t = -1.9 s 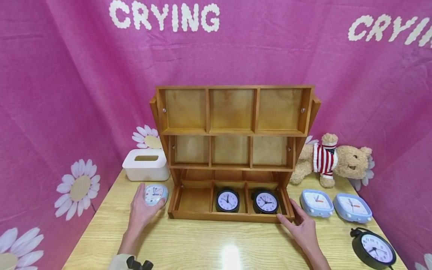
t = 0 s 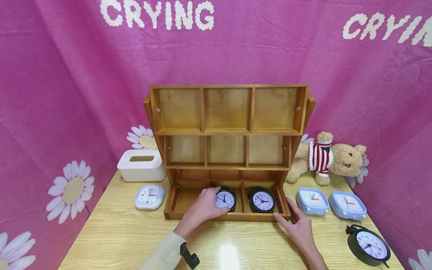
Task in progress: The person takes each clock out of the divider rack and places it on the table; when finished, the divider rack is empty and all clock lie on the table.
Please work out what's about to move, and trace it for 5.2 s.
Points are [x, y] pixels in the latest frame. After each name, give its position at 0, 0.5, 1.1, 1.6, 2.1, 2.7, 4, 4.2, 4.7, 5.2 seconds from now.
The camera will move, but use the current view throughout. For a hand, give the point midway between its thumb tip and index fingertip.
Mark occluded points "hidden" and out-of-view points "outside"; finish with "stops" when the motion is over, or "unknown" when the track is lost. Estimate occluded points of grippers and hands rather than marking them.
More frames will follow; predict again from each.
black round alarm clock: [225, 200] [227, 199] [228, 199] [228, 198] [225, 196] [218, 193] [148, 204] [129, 198] [118, 195] [119, 198]
left hand: [227, 195] [231, 196] [232, 205] [231, 204] [229, 195] [222, 192] [155, 201] [137, 197] [125, 193] [125, 195]

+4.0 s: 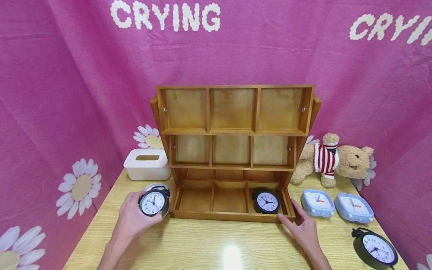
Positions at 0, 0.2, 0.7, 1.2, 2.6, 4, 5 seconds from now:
black round alarm clock: [153, 202] [135, 196] [124, 193] [125, 196] stops
left hand: [160, 200] [143, 195] [131, 191] [131, 193] [148, 189] [240, 197] [266, 199]

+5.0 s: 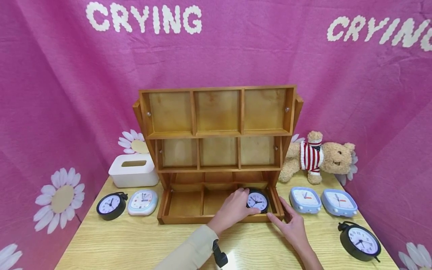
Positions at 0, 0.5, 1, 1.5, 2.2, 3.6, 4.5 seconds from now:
black round alarm clock: [257, 201] [257, 201] [259, 200] [258, 199] [255, 194] [194, 218] [116, 243]
left hand: [255, 199] [257, 203] [259, 204] [260, 204] [255, 192] [197, 215] [124, 239]

